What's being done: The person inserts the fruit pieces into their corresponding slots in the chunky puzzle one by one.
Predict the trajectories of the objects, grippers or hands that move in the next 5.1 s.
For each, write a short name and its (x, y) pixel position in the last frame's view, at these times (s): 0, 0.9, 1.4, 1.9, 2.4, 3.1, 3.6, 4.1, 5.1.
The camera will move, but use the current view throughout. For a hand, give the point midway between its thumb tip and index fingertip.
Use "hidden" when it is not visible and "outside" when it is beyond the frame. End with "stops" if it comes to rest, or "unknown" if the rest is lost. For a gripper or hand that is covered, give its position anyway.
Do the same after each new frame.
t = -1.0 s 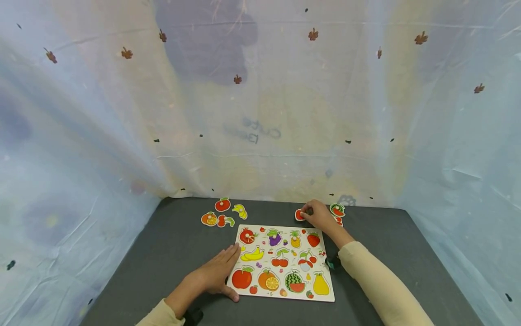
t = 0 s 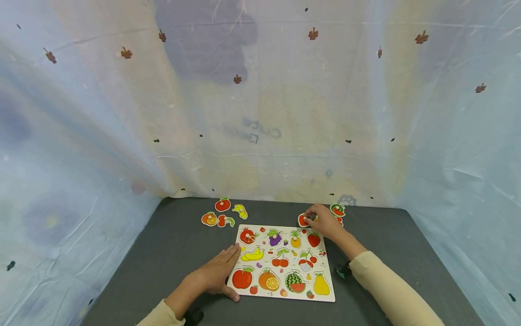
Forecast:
red strawberry puzzle piece: (304, 220) (310, 227) (313, 234) (313, 238) stops
right hand: (301, 221) (309, 228) (311, 234) (310, 239) (310, 239) (310, 239) (310, 240) (310, 239) (317, 252)

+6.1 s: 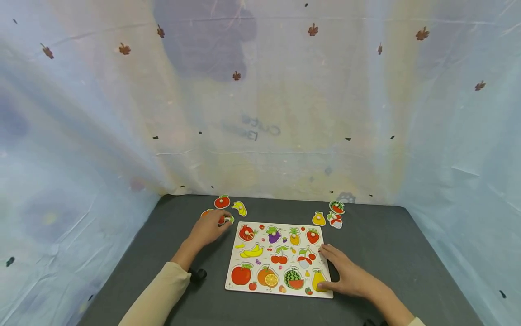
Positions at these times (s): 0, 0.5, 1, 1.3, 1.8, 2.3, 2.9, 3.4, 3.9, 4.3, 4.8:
yellow banana puzzle piece: (240, 208) (240, 208) (240, 208) (241, 209) (242, 209) (242, 210) (239, 211) (239, 212) (237, 214) (240, 218) (245, 226)
left hand: (227, 221) (231, 214) (235, 211) (236, 211) (237, 210) (237, 212) (235, 211) (236, 212) (233, 216) (235, 221) (239, 230)

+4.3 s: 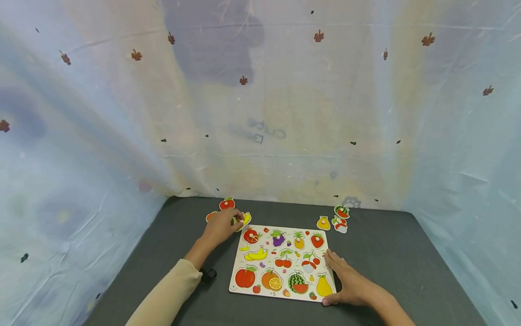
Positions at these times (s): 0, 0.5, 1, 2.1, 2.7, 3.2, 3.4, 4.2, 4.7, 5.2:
yellow banana puzzle piece: (245, 220) (250, 228) (255, 239) (259, 253) stops
left hand: (239, 223) (244, 232) (249, 242) (253, 256) (254, 258) (253, 258) (253, 258) (249, 245) (237, 227) (230, 221)

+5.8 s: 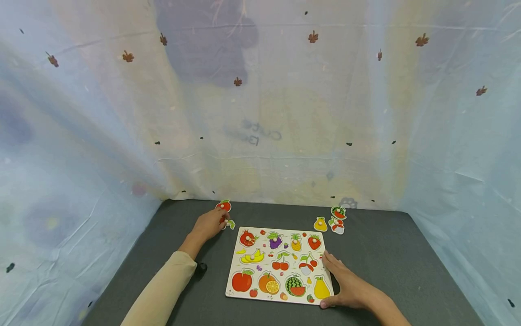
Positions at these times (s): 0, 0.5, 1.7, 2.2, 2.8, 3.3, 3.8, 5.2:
red cherries puzzle piece: (229, 224) (229, 224) (230, 222) (236, 223) (249, 228) (260, 236) (270, 245) (279, 262)
left hand: (224, 223) (223, 223) (227, 221) (232, 223) (244, 228) (255, 237) (265, 246) (275, 261)

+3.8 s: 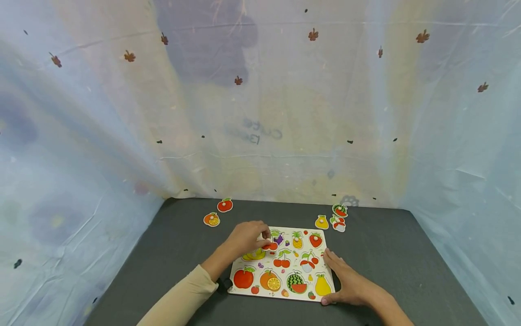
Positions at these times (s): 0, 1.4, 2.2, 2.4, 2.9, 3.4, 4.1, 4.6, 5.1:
red cherries puzzle piece: (271, 243) (280, 259) stops
left hand: (266, 244) (276, 258) (279, 260) (279, 260) (279, 260) (279, 261) (277, 259) (271, 256) (259, 252)

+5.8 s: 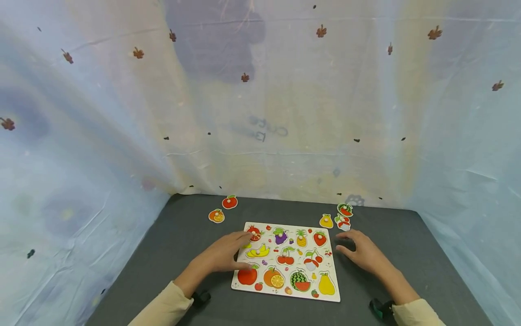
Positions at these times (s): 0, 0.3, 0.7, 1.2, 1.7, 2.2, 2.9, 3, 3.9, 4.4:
red and white lychee puzzle piece: (344, 223) (344, 223) (344, 223) (344, 223) (342, 222) (342, 224) (341, 228) (341, 229) (332, 239) (323, 248)
left hand: (249, 254) (246, 259) (244, 265) (244, 268) stops
right hand: (334, 245) (338, 239) (342, 231) (344, 225) (340, 221) (340, 223) (341, 228) (341, 229) (331, 239) (323, 249)

